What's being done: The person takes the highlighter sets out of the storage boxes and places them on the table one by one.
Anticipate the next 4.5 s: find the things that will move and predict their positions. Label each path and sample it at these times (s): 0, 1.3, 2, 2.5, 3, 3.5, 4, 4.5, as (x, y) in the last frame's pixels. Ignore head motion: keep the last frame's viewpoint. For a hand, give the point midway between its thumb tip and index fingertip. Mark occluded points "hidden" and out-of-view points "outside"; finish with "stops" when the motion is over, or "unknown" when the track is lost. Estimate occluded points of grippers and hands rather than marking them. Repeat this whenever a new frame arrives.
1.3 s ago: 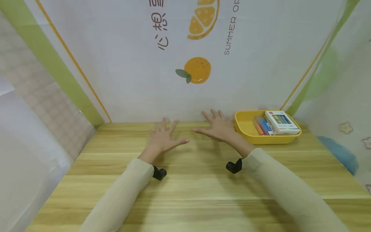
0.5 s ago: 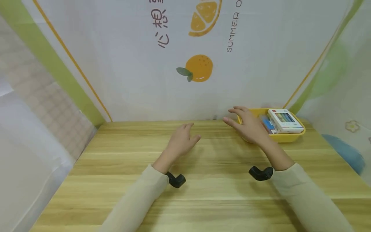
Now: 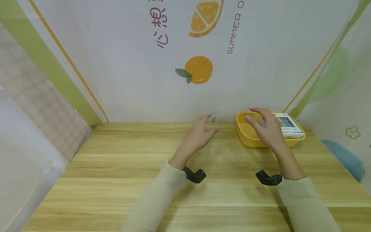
yellow plastic storage box: (271, 130) (271, 130) (271, 130) (271, 130) (269, 128) (269, 128) (266, 129) (257, 130)
white box of multicolored highlighters: (288, 124) (288, 124) (288, 124) (288, 124) (285, 121) (285, 121) (281, 122) (273, 123)
left hand: (212, 120) (238, 117) (236, 121) (239, 124) (238, 124) (238, 124) (235, 124) (227, 125)
right hand: (245, 112) (304, 107) (313, 110) (311, 118) (305, 124) (300, 125) (299, 126) (290, 125)

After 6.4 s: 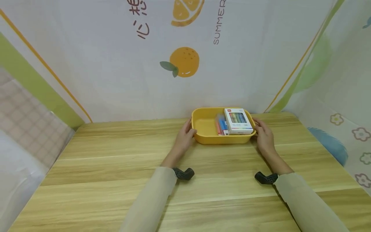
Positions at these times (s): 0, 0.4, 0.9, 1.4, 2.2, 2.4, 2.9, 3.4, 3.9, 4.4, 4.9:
yellow plastic storage box: (224, 126) (218, 126) (210, 127) (203, 128) (192, 128) (192, 128) (192, 129) (191, 130) (191, 134) (190, 139) (190, 141)
white box of multicolored highlighters: (238, 119) (232, 120) (225, 121) (218, 122) (207, 122) (207, 122) (207, 122) (207, 123) (206, 127) (206, 132) (206, 134)
left hand: (191, 122) (185, 123) (177, 124) (170, 126) (159, 127) (159, 127) (158, 127) (158, 129) (156, 133) (154, 138) (154, 140)
right hand: (254, 120) (247, 121) (239, 122) (232, 123) (221, 122) (221, 122) (221, 123) (221, 124) (220, 127) (221, 133) (221, 134)

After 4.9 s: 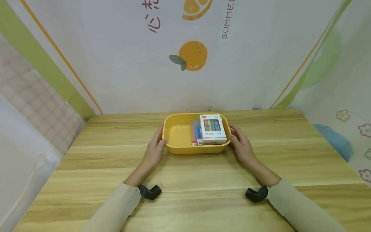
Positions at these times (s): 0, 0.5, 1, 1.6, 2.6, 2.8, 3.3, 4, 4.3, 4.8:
yellow plastic storage box: (197, 133) (197, 136) (197, 138) (197, 140) (197, 140) (197, 139) (197, 143) (198, 146) stops
white box of multicolored highlighters: (212, 128) (214, 129) (214, 131) (214, 133) (214, 134) (214, 134) (215, 137) (215, 141) stops
left hand: (161, 132) (161, 134) (161, 135) (161, 138) (161, 138) (160, 138) (160, 142) (159, 145) (160, 142) (172, 136)
right hand: (227, 128) (227, 131) (229, 132) (229, 134) (229, 134) (229, 135) (230, 138) (231, 141) stops

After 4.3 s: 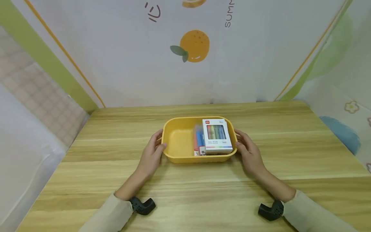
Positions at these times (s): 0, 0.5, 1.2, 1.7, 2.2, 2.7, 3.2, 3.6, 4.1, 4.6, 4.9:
white box of multicolored highlighters: (217, 135) (217, 135) (217, 135) (217, 135) (216, 135) (216, 134) (217, 135) (215, 135) (214, 133) (209, 126) (203, 121)
left hand: (161, 136) (174, 129) (205, 133) (206, 130) (206, 129) (208, 132) (207, 132) (206, 131) (204, 126) (200, 119) (194, 113)

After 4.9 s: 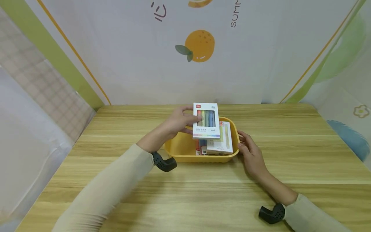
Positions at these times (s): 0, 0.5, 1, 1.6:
white box of multicolored highlighters: (206, 121) (196, 110) (186, 100) hidden
left hand: (197, 113) (187, 103) (176, 94) unknown

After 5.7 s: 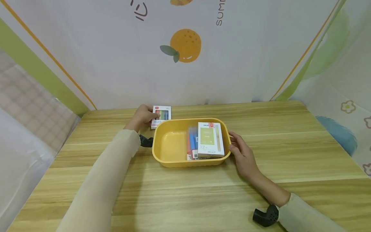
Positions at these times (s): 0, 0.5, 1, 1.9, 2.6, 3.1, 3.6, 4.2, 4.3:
left hand: (154, 115) (153, 116) (152, 117) (140, 108) (149, 104) (164, 105) (166, 105) (186, 120) (188, 122)

